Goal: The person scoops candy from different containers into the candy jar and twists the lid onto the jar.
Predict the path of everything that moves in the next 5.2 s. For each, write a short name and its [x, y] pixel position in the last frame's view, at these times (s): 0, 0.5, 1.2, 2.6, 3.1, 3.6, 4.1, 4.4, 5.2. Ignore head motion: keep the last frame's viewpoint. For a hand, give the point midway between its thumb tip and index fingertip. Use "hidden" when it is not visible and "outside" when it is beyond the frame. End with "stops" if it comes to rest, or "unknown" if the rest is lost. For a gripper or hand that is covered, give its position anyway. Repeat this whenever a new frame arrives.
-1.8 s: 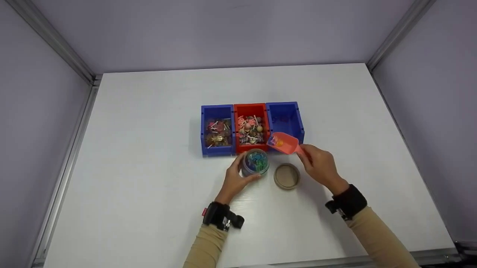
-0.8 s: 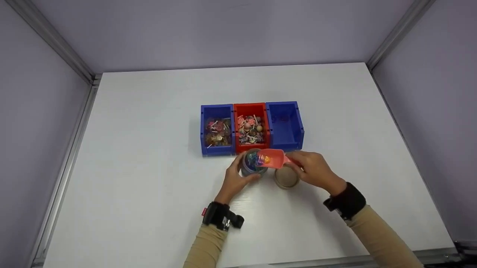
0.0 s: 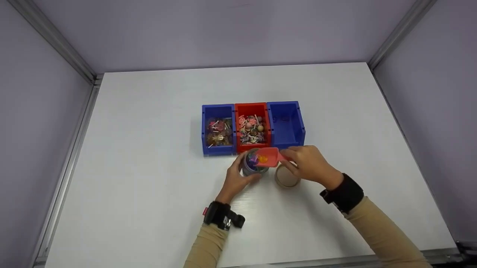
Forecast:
pink plastic scoop: [270, 157] [274, 159] [277, 157] [292, 138] [289, 135] stops
right hand: [280, 158] [285, 160] [288, 158] [302, 142] [295, 137] [294, 142] [295, 144] [295, 145] [300, 155]

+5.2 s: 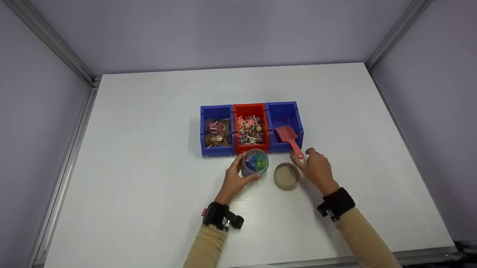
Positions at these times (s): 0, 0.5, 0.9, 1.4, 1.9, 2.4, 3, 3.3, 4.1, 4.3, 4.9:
round beige jar lid: [286, 176] [286, 175] [284, 175] [282, 177] [281, 175] [283, 162] [275, 150] [268, 151] [257, 160] stops
right hand: [298, 156] [286, 173] [281, 171] [280, 173] [279, 172] [279, 160] [278, 146] [273, 147] [259, 159] stops

